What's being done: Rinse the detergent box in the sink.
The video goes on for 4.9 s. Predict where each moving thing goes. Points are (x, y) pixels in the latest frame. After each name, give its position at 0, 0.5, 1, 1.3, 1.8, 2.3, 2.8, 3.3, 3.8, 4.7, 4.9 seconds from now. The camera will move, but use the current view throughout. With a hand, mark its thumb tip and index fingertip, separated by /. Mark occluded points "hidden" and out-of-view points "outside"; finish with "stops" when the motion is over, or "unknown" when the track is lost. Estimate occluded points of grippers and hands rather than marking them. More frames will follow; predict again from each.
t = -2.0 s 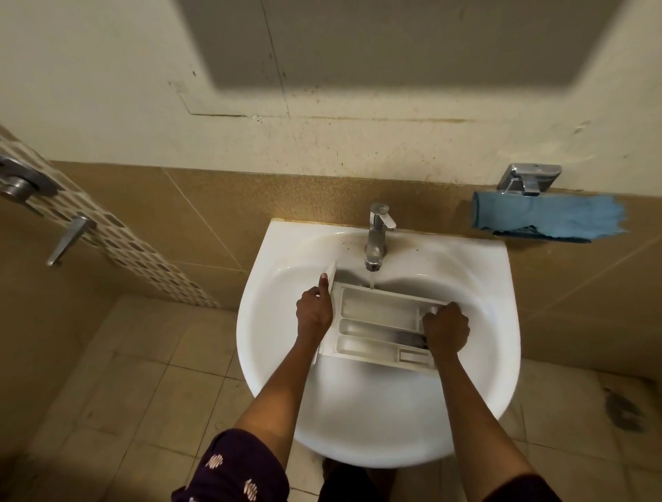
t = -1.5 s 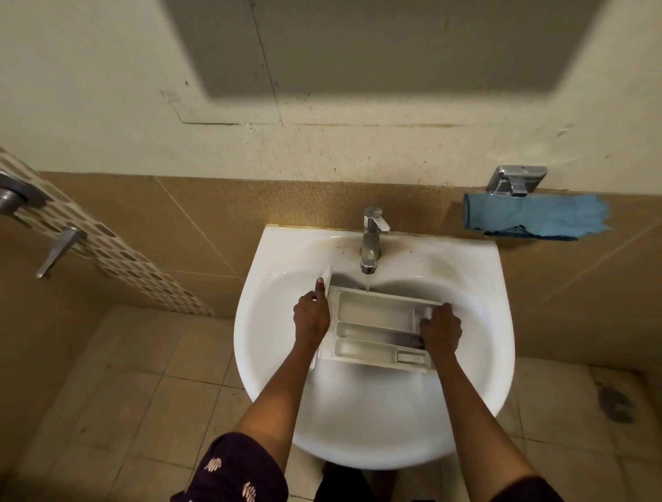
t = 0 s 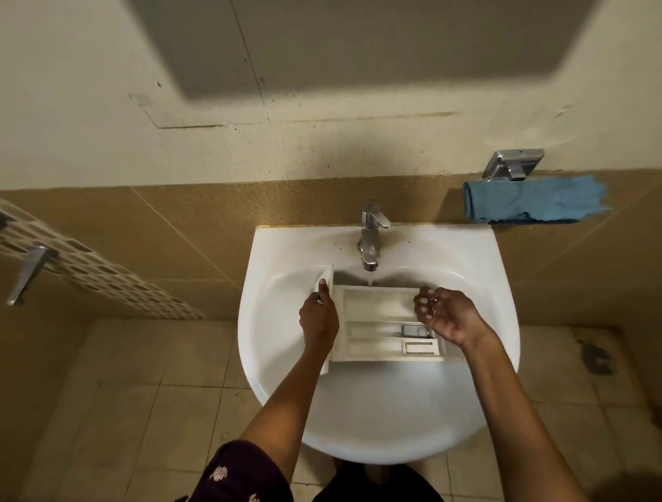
right hand: (423, 302)/(428, 297) (420, 332)/(434, 324) (434, 330)/(439, 327) (427, 330)/(437, 325) (401, 286)/(390, 283) (367, 279)/(363, 269) (388, 301)/(395, 294) (408, 349)/(407, 350) (405, 350)/(431, 342) (430, 344)/(435, 340) (401, 343)/(423, 340)

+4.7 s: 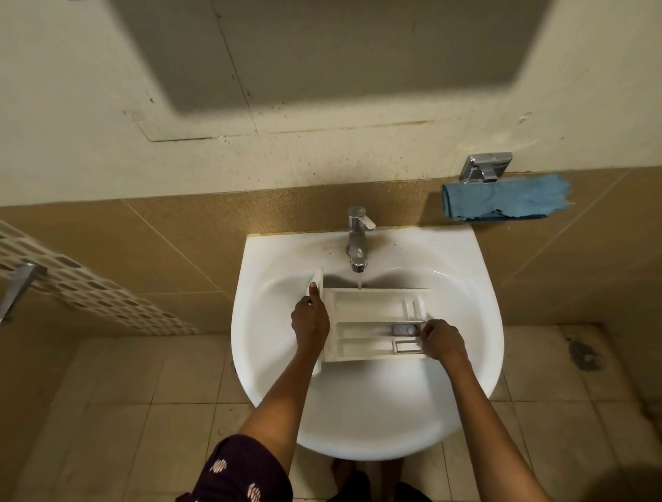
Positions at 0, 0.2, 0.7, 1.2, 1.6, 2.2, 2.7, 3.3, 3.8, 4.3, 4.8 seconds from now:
left hand: (309, 284)/(320, 300) (309, 284)/(320, 299) (309, 284)/(319, 299) (309, 283)/(320, 299) (309, 284)/(320, 299) (310, 284)/(321, 301) (309, 284)/(322, 301) (305, 296)/(324, 306) (308, 308)/(318, 299) (321, 273)/(295, 281) (305, 287)/(298, 274)
right hand: (418, 341)/(424, 338) (391, 341)/(412, 338) (406, 342)/(419, 340) (428, 338)/(425, 335) (416, 355)/(429, 339) (443, 341)/(432, 339) (438, 332)/(433, 330) (357, 276)/(345, 270) (359, 278)/(350, 281) (357, 304)/(346, 301) (340, 316)/(351, 294)

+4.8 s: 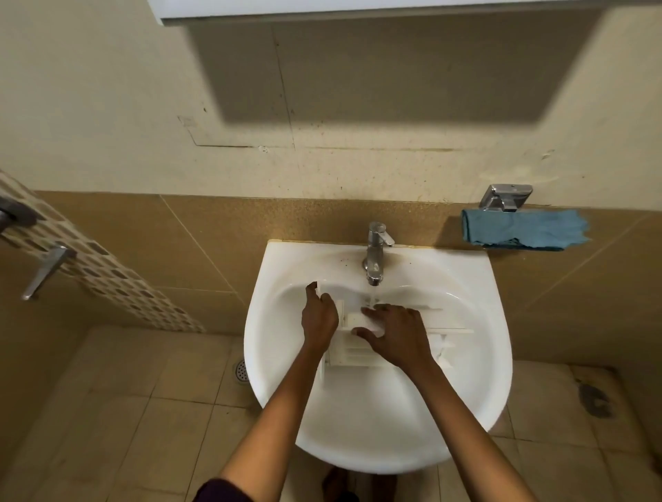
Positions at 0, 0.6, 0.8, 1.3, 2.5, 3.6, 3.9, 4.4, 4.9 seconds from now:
left hand: (322, 295)/(315, 282) (317, 285)/(324, 282) (316, 287)/(323, 280) (314, 290)/(318, 279) (317, 292)/(317, 279) (321, 289)/(320, 280) (332, 298)/(319, 281) (335, 303)/(322, 285) (338, 303)/(322, 287)
right hand: (353, 326)/(364, 306) (383, 287)/(376, 281) (377, 290)/(371, 282) (364, 295)/(350, 301) (345, 294)/(344, 293) (394, 291)/(402, 284) (385, 303)/(375, 300) (443, 317)/(432, 310) (445, 315)/(433, 312)

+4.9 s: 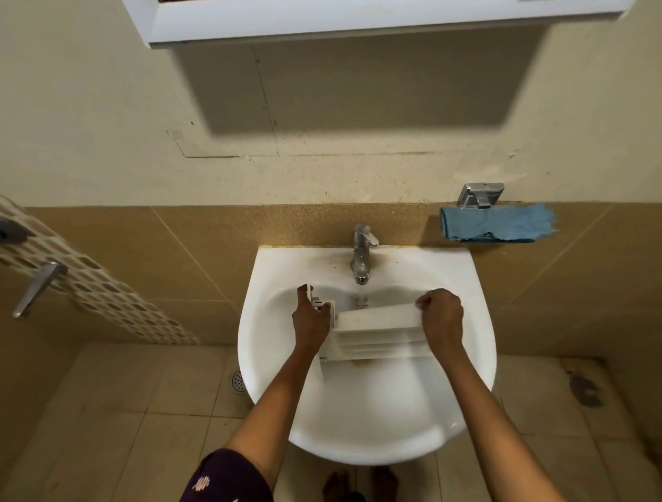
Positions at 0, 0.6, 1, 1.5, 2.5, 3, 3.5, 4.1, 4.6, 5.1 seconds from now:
white plastic detergent drawer: (374, 332) (374, 332) (376, 332) (362, 350) (370, 361) stops
left hand: (327, 303)/(312, 288) (327, 303)/(311, 287) (325, 306)/(308, 285) (303, 311)/(310, 310) (303, 329)/(322, 343) (307, 320)/(319, 345) (314, 317)/(318, 348) (314, 318)/(318, 353) (311, 317)/(314, 348) (323, 321)/(310, 345)
right hand: (430, 309)/(419, 307) (415, 313)/(403, 312) (443, 302)/(433, 303) (373, 297)/(363, 290) (330, 343)/(318, 340) (321, 332)/(334, 327) (314, 339)/(332, 331) (314, 343)/(334, 331) (324, 327)/(338, 329) (345, 312)/(350, 319)

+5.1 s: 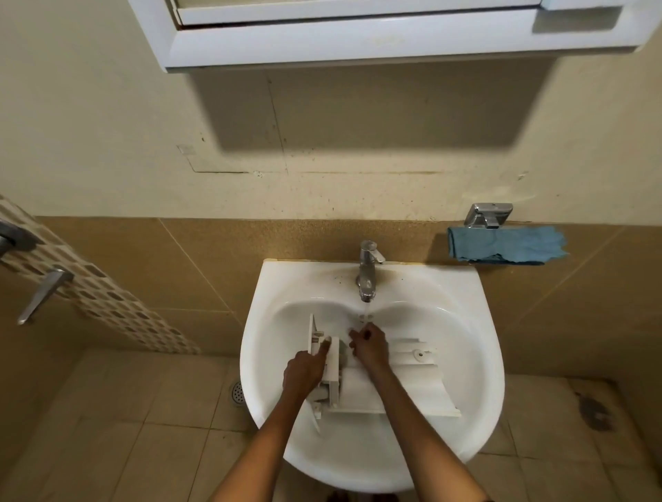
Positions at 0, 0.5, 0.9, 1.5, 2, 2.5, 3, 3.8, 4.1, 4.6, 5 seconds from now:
left hand: (327, 338)/(313, 362) (330, 344)/(316, 363) (313, 330)/(317, 364) (307, 332)/(316, 350) (309, 331)/(323, 362) (309, 329)/(328, 367) (326, 336)/(316, 364) (337, 348)/(313, 352) (340, 345)/(311, 345) (342, 346)/(311, 345) (336, 347)/(306, 349)
right hand: (349, 330)/(355, 337) (374, 311)/(371, 306) (366, 316)/(364, 304) (315, 354)/(318, 337) (310, 331)/(317, 346) (316, 332)/(321, 337) (354, 325)/(347, 316) (345, 365)/(344, 365) (346, 352)/(353, 359) (343, 356)/(350, 367) (351, 359)/(352, 363)

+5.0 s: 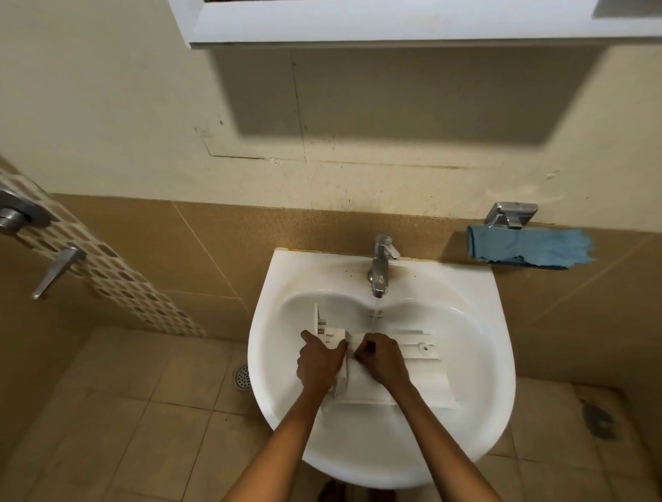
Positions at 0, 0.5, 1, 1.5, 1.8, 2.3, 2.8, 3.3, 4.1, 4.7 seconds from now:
white plastic detergent drawer: (376, 367) (366, 360) (363, 357) (364, 358) (366, 358) (371, 362) (368, 361) (364, 352) stops
left hand: (345, 340)/(314, 341) (338, 329)/(310, 328) (332, 327)/(307, 324) (333, 327)/(308, 325) (334, 326)/(308, 325) (338, 329)/(311, 330) (335, 330)/(311, 331) (340, 331)/(310, 325) stops
right hand: (358, 354)/(360, 358) (387, 311)/(378, 307) (350, 327)/(342, 323) (347, 325)/(342, 327) (333, 326)/(352, 328) (340, 332)/(363, 332) (372, 322)/(376, 320) (378, 323)/(378, 327) (344, 339)/(348, 338) (362, 328)/(361, 328)

